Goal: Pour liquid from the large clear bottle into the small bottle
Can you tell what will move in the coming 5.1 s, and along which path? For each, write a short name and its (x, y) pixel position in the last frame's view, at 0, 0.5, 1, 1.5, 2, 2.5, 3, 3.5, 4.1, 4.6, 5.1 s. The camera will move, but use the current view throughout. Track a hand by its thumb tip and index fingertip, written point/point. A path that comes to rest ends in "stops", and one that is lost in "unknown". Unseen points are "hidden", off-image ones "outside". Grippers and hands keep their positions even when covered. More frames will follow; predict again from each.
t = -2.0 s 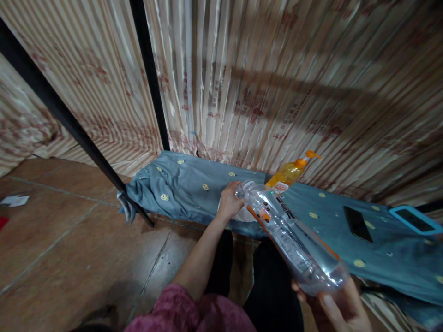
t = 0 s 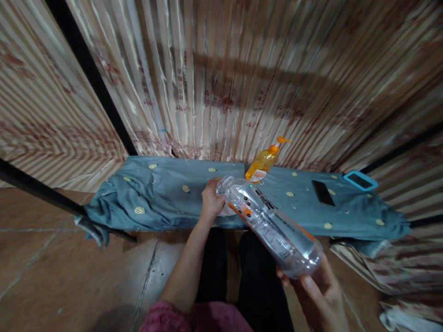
large clear plastic bottle with orange label: (273, 229) (272, 231) (274, 229) (276, 228) (277, 225) stops
right hand: (300, 267)/(302, 238) (296, 271)/(301, 244) (295, 267)/(300, 242) (299, 264)/(299, 242) (296, 262)/(298, 241) (300, 258)/(299, 240) (300, 259)/(300, 241) (299, 258)/(301, 239) (299, 261)/(301, 233) stops

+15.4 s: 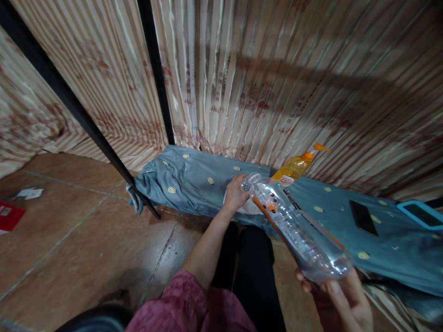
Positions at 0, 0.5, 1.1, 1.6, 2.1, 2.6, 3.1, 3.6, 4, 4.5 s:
large clear plastic bottle with orange label: (298, 230) (295, 228) (295, 227) (293, 225) (293, 224) (292, 221) stops
right hand: (326, 271)/(327, 245) (320, 270)/(327, 247) (318, 267)/(324, 245) (315, 266)/(322, 242) (317, 265)/(322, 239) (316, 263)/(319, 237) (316, 266)/(321, 239) (313, 265)/(321, 239) (313, 266)/(320, 239) (312, 262)/(317, 236)

